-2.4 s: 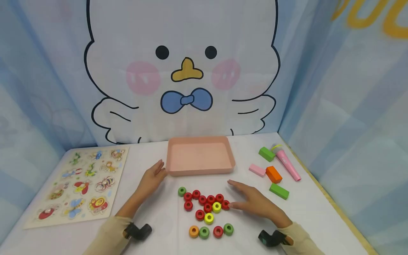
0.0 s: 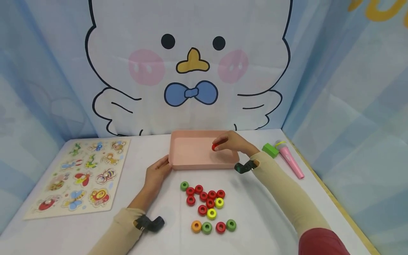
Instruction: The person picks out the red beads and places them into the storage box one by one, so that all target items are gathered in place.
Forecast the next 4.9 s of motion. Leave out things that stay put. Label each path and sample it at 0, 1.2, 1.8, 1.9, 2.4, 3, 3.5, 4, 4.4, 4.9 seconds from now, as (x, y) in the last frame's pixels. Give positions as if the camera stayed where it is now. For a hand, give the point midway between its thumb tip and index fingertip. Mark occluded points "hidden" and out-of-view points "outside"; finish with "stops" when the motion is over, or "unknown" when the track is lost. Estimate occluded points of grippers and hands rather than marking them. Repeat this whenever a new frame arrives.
red bead: (221, 194) (221, 194) (221, 194) (221, 194) (221, 194) (220, 193) (221, 178) (214, 158) (214, 149) (214, 149)
right hand: (215, 146) (214, 140) (226, 149) (227, 155) (222, 187) (221, 191) (222, 178) (216, 157) (214, 148) (215, 148)

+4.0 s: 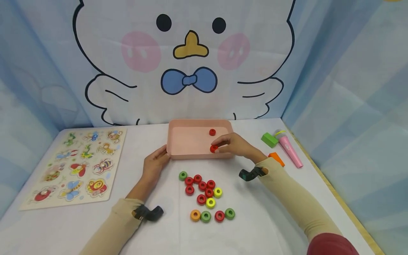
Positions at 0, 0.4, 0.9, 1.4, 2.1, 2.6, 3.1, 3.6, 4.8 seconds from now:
red bead: (214, 149) (213, 140) stops
red bead: (211, 184) (211, 184) (211, 184) (211, 184) (211, 184) (211, 184) (211, 185) (210, 181) (198, 134)
right hand: (215, 148) (213, 139) (214, 139) (217, 138) (218, 156) (212, 180) (211, 184) (210, 180) (198, 133)

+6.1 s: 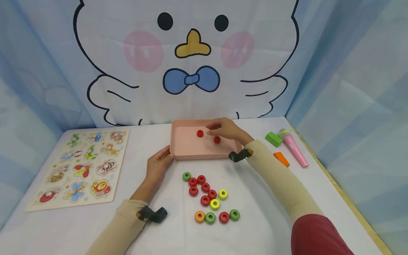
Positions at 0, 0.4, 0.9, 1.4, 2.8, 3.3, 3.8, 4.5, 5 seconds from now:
red bead: (205, 187) (205, 187) (205, 187) (205, 187) (202, 150) (189, 135) (186, 133) stops
right hand: (208, 130) (210, 148) (211, 179) (205, 187) (204, 151) (189, 134) (186, 132) (188, 130) (195, 138)

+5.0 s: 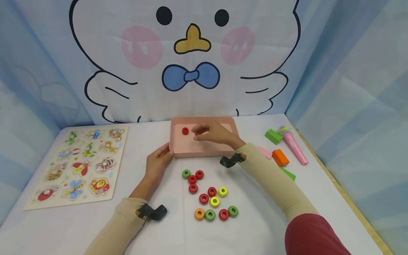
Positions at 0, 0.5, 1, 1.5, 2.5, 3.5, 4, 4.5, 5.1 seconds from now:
red bead: (212, 192) (212, 192) (212, 192) (211, 192) (212, 171) (223, 128) stops
right hand: (195, 135) (206, 160) (212, 186) (210, 191) (213, 170) (222, 127) (222, 128) (223, 125) (230, 136)

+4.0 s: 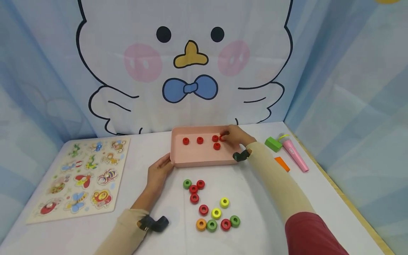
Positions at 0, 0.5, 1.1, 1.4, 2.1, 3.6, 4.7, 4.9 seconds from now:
red bead: (226, 225) (226, 225) (226, 225) (226, 225) (226, 225) (226, 197) (207, 145) (207, 144)
right hand: (222, 137) (222, 134) (229, 144) (232, 163) (225, 218) (224, 197) (206, 144) (207, 143)

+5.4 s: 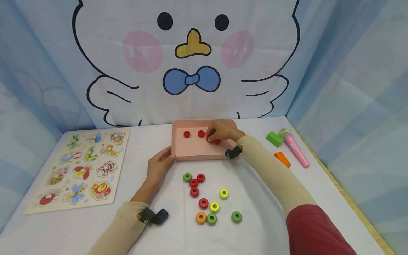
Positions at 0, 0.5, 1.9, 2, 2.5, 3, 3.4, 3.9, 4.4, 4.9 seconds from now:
red bead: (201, 178) (201, 178) (201, 178) (201, 178) (202, 174) (203, 153) (196, 141) stops
right hand: (208, 138) (208, 138) (202, 177) (202, 178) (203, 174) (205, 152) (197, 140) (193, 140) (193, 141) (197, 141)

